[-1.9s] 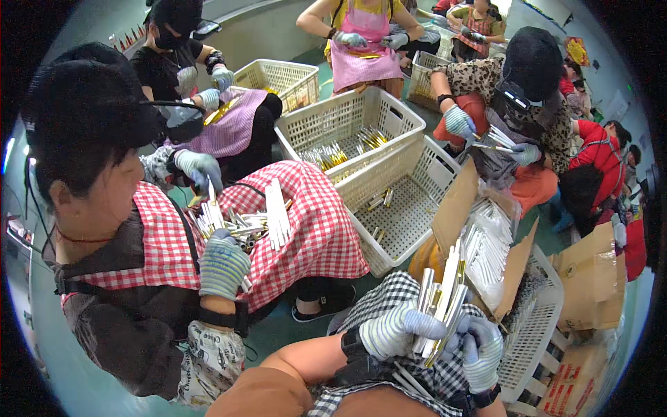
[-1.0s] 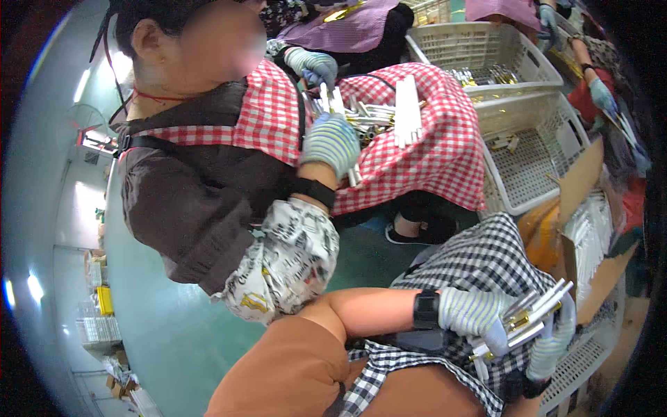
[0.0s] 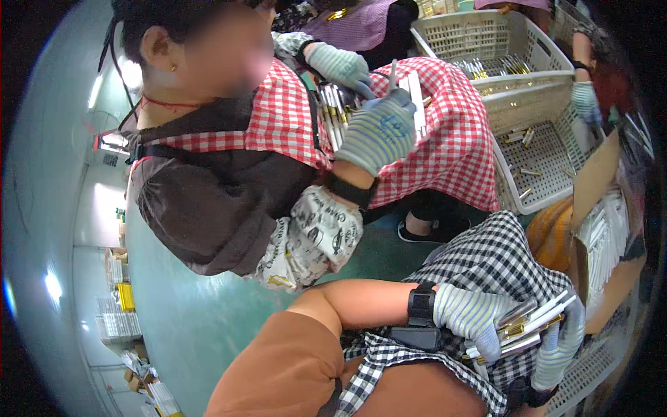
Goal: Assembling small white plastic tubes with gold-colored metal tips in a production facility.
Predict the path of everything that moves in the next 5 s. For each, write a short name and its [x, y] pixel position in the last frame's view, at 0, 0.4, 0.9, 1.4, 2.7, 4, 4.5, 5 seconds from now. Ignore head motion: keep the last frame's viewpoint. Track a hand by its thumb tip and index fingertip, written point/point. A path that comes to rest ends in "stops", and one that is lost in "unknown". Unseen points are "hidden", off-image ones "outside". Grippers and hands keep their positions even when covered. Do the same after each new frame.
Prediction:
bunch of gold-tipped clear caps and tubes: [526, 325] [512, 383] [498, 398] [496, 374] [485, 357] [490, 352] [504, 361] [500, 361]
left hand: [495, 308]/[505, 292] [474, 382]/[500, 375] [474, 386]/[506, 383] [508, 367]/[524, 358] [460, 358]/[499, 328] [462, 339]/[493, 331] [494, 352]/[520, 347] [473, 365]/[508, 351]
right hand: [556, 316]/[564, 295] [536, 269]/[570, 192] [429, 263]/[433, 170] [484, 362]/[502, 300] [489, 382]/[515, 367] [495, 405]/[502, 400] [474, 387]/[479, 382] [470, 380]/[482, 374]

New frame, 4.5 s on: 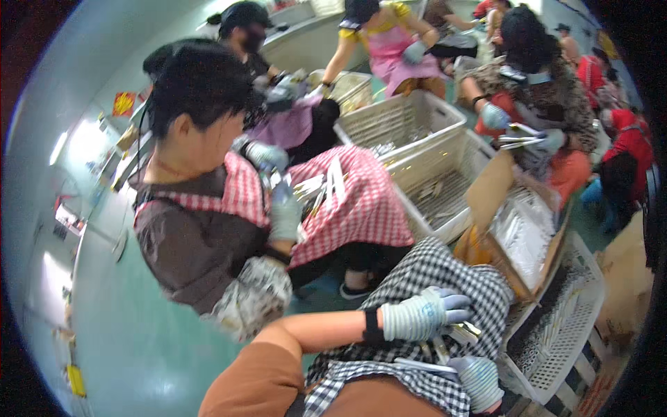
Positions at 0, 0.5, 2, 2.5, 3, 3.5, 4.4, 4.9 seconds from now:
handful of plain white tubes: hidden hidden hidden hidden [535, 266] [576, 239] [447, 372] [398, 372]
left hand: [445, 330]/[465, 314] [432, 347]/[456, 323] [429, 336]/[446, 321] [428, 338]/[446, 324] [431, 338]/[445, 322] [429, 335]/[447, 318] [418, 320]/[434, 301] [375, 369]/[388, 356]
right hand: [449, 373]/[450, 367] [439, 366]/[447, 354] [526, 270]/[549, 257] [526, 284]/[539, 266] [532, 273]/[541, 260] [560, 241]/[569, 238] [448, 373]/[460, 354] [422, 379]/[421, 363]

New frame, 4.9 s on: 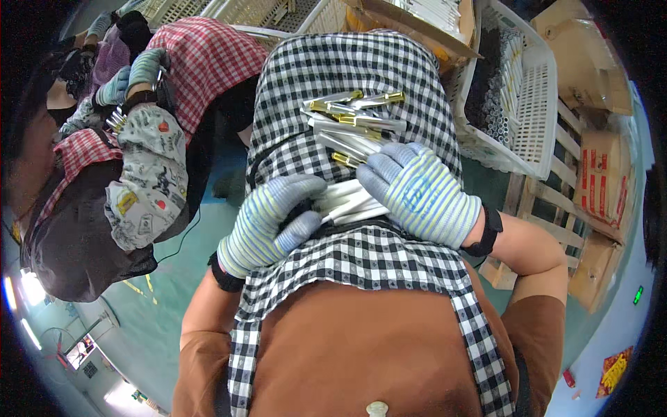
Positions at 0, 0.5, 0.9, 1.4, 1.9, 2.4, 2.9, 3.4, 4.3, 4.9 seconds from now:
handful of plain white tubes: [352, 201] [356, 201] [341, 197] [333, 195] [340, 196] [364, 187] stops
single white tube: hidden hidden hidden hidden hidden [391, 140] outside outside [412, 23] [476, 47]
left hand: [313, 216]/[318, 190] [322, 202]/[331, 177] [337, 159]/[370, 116] [344, 139]/[365, 120] [356, 141]/[363, 127] [346, 138]/[362, 121] [336, 134]/[359, 108] [322, 130]/[343, 98] [304, 112]/[334, 80] [334, 115]/[342, 75]
right hand: [386, 195]/[370, 174] [382, 212]/[371, 189] [376, 199]/[373, 184] [369, 205]/[359, 190] [373, 186]/[364, 176] [406, 156]/[377, 151] [456, 2]/outside [408, 27]/outside outside [484, 37]/[437, 41]

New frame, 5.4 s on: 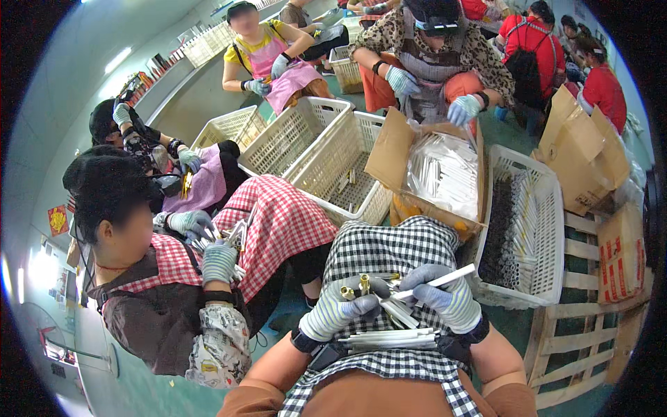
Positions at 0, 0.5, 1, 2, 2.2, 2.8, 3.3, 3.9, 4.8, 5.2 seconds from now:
single white tube: [436, 281] [408, 281] [416, 290] [393, 359] [395, 360] [404, 348] stops
clear cap with gold collar: [365, 284] [367, 272] [372, 289] [368, 360] [365, 360] [372, 348] stops
clear cap with gold collar: [348, 294] [355, 286] [355, 303] [352, 366] [346, 367] [350, 361] [319, 337] [363, 347] hidden hidden
bundle of assembled white tubes with gold tips: hidden hidden hidden hidden hidden hidden hidden [423, 253] [405, 292] [400, 282]
left hand: [377, 296]/[382, 285] [373, 285]/[377, 273] [376, 300]/[380, 280] [356, 365]/[365, 356] [347, 366]/[363, 355] [356, 357]/[362, 343] [337, 337]/[343, 326] [355, 353]/[361, 338] [388, 309]/[386, 274] [372, 301]/[354, 265]
right hand: [415, 290]/[408, 288] [436, 285]/[430, 276] [447, 295]/[441, 280] [416, 357]/[412, 355] [423, 359]/[418, 359] [424, 351]/[416, 342] [420, 338]/[411, 327] [418, 348]/[415, 339] [408, 324]/[422, 287] [398, 331]/[403, 311]

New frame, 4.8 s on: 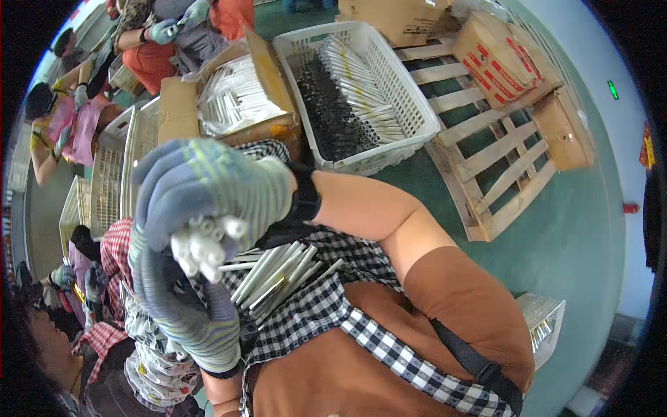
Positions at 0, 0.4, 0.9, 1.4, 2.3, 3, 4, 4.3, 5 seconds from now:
bundle of assembled white tubes with gold tips: [206, 242] [200, 234] [210, 136] [180, 131] [165, 215] [176, 240] [190, 276] [178, 269] [44, 316]
left hand: [201, 272]/[151, 247] [190, 274]/[147, 256] [248, 233]/[173, 175] [228, 183]/[201, 140] [201, 261]/[183, 217] [169, 240]/[190, 222] [234, 319]/[260, 268] [237, 302]/[259, 271] [196, 295]/[206, 258]
right hand: [197, 282]/[154, 240] [200, 295]/[177, 273] [173, 163]/[170, 144] [152, 97]/[156, 84] [166, 242]/[159, 222] [168, 211]/[169, 212] [198, 270]/[183, 247] [194, 246]/[194, 222] [209, 147]/[191, 140]

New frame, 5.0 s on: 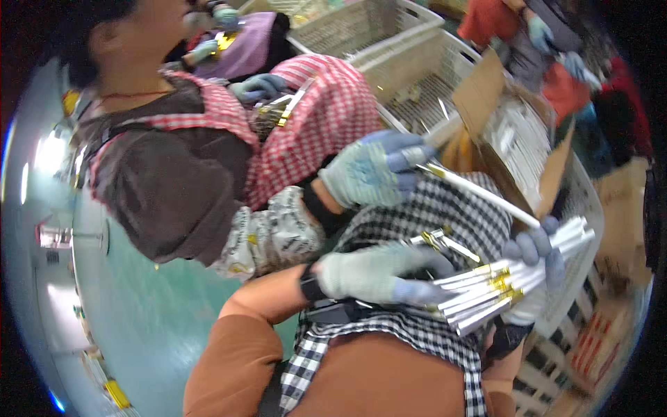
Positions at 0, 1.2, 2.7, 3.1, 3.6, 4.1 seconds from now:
bundle of assembled white tubes with gold tips: [513, 276] [503, 283] [578, 241] [581, 229] [581, 229] hidden
left hand: [428, 299]/[454, 274] [501, 306]/[492, 268] [491, 230]/[476, 208] [494, 225]/[473, 207] [482, 236]/[468, 217] [442, 254]/[442, 232]
right hand: [560, 256]/[554, 216] [541, 265]/[534, 246] [554, 247]/[550, 247] [547, 258]/[548, 260] [548, 231]/[561, 227] [549, 240]/[565, 229]

